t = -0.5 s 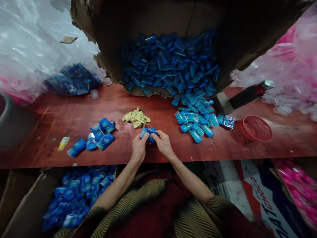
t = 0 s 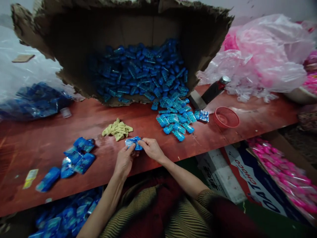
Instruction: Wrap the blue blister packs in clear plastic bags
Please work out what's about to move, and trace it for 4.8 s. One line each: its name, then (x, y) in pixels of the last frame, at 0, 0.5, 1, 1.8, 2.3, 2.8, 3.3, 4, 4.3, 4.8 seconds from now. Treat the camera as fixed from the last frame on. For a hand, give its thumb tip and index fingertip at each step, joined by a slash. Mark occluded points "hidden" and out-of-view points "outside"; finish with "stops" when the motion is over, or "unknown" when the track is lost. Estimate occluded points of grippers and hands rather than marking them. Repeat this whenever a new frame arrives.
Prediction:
blue blister pack: hidden (152, 127) (143, 145) (143, 148) (144, 148) (144, 150) stops
left hand: (137, 143)/(136, 144) (130, 144)/(131, 149) (129, 144)/(131, 147) (128, 143)/(131, 142) (128, 143)/(130, 144) (127, 143)/(130, 143) (126, 143)/(131, 143) (130, 143)/(132, 144) (130, 143)/(133, 144) (134, 144)/(133, 146)
right hand: (139, 139)/(142, 148) (152, 130)/(150, 127) (145, 143)/(141, 140) (145, 147)/(140, 142) (146, 146)/(141, 142) (146, 146)/(141, 142) (144, 148)/(141, 144) (144, 148)/(140, 145) (144, 148)/(140, 145) (140, 152)/(138, 147)

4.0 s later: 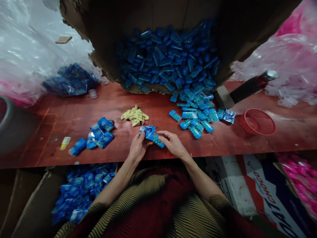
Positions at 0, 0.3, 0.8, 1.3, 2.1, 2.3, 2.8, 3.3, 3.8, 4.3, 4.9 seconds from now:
blue blister pack: (158, 141) (157, 141) (156, 139) (154, 141) (153, 136) (153, 135) (155, 136) (155, 135) (155, 136) (157, 137) (158, 139)
left hand: (145, 130)/(147, 131) (146, 130)/(148, 131) (149, 132)/(148, 133) (153, 132)/(152, 133) (153, 136)/(156, 134) (155, 136)/(158, 134) (156, 138)/(160, 137) (159, 136)/(161, 136) (159, 141)/(161, 141) (160, 139)/(164, 138) (161, 140)/(165, 139)
right hand: (158, 138)/(155, 133) (158, 138)/(155, 134) (154, 141)/(152, 136) (154, 139)/(154, 136) (153, 145)/(155, 128) (154, 147)/(153, 129) (155, 145)/(152, 130) (154, 143)/(154, 130) (155, 148)/(154, 131) (158, 144)/(155, 134) (158, 145)/(155, 137)

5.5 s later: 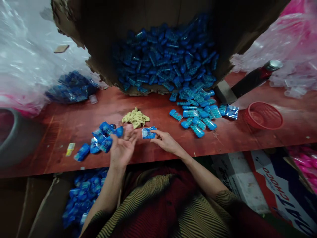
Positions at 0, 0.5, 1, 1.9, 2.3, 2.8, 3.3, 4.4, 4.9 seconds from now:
blue blister pack: (176, 115) (176, 115) (176, 115) (176, 115) (176, 115) (176, 115) (176, 115) (162, 131) (161, 135)
left hand: (113, 131)/(127, 130) (139, 125)/(131, 114) (141, 123)/(137, 114) (142, 137)/(140, 131) (144, 136)/(137, 130) (146, 136)/(146, 136) (149, 136)/(149, 136) (147, 139)/(148, 143) (146, 140)/(147, 144)
right hand: (150, 140)/(147, 132) (137, 118)/(136, 117) (152, 133)/(152, 130) (151, 132)/(151, 130) (152, 131)/(151, 129) (149, 134)/(150, 137) (152, 132)/(154, 139) (165, 129)/(163, 120) (163, 136)/(165, 125)

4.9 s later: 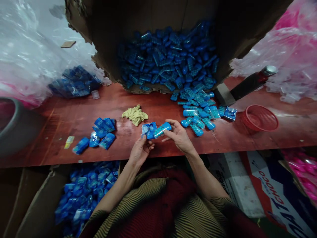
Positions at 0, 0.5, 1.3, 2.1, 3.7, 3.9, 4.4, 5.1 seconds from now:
blue blister pack: (162, 130) (162, 133) (152, 138) (156, 141) (155, 141) (149, 140) (89, 154) (89, 154)
left hand: (147, 134)/(147, 139) (146, 136)/(146, 138) (149, 135)/(150, 136) (157, 142)/(158, 141) (161, 146)/(165, 144) (151, 140)/(156, 139) (134, 122)/(129, 114) (140, 120)/(139, 116)
right hand: (164, 131)/(166, 121) (163, 136)/(167, 126) (158, 142)/(159, 134) (157, 154)/(153, 131) (159, 149)/(155, 133) (157, 152)/(152, 135) (143, 121)/(145, 113) (153, 129)/(153, 128)

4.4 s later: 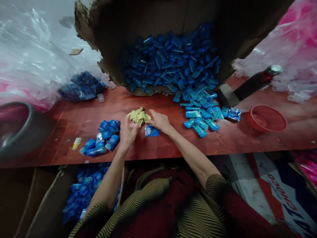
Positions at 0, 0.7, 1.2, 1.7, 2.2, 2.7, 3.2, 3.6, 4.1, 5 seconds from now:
left hand: (138, 124)/(133, 117) (143, 122)/(143, 118) (146, 131)/(143, 125) (149, 131)/(145, 127) (153, 132)/(153, 132) (146, 135)/(146, 136) (148, 132)/(149, 135) (153, 132)/(154, 137) stops
right hand: (146, 123)/(149, 115) (156, 131)/(156, 130) (155, 130)/(156, 128) (154, 131)/(152, 130) (154, 131)/(154, 135) (150, 131)/(150, 135) (159, 131)/(157, 128) (160, 136)/(156, 127) (164, 136)/(157, 131) (185, 121)/(182, 119)

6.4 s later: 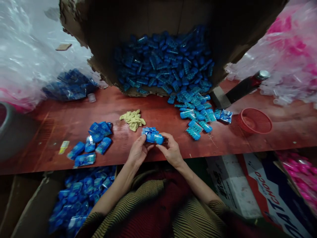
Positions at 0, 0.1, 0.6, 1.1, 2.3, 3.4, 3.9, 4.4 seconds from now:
blue blister pack: (156, 138) (154, 138) (153, 138) (154, 139) (157, 140) (115, 131) hidden hidden
left hand: (146, 134)/(148, 134) (147, 134)/(148, 134) (148, 133)/(149, 134) (154, 136)/(156, 135) (159, 141)/(161, 140) (109, 132)/(121, 130) (134, 129)/(132, 123) (136, 124)/(134, 118)
right hand: (157, 145)/(159, 135) (155, 146)/(157, 138) (156, 144)/(155, 138) (155, 148)/(154, 128) (160, 146)/(156, 131) (155, 139)/(153, 132) (149, 135)/(147, 129) (139, 120)/(137, 120)

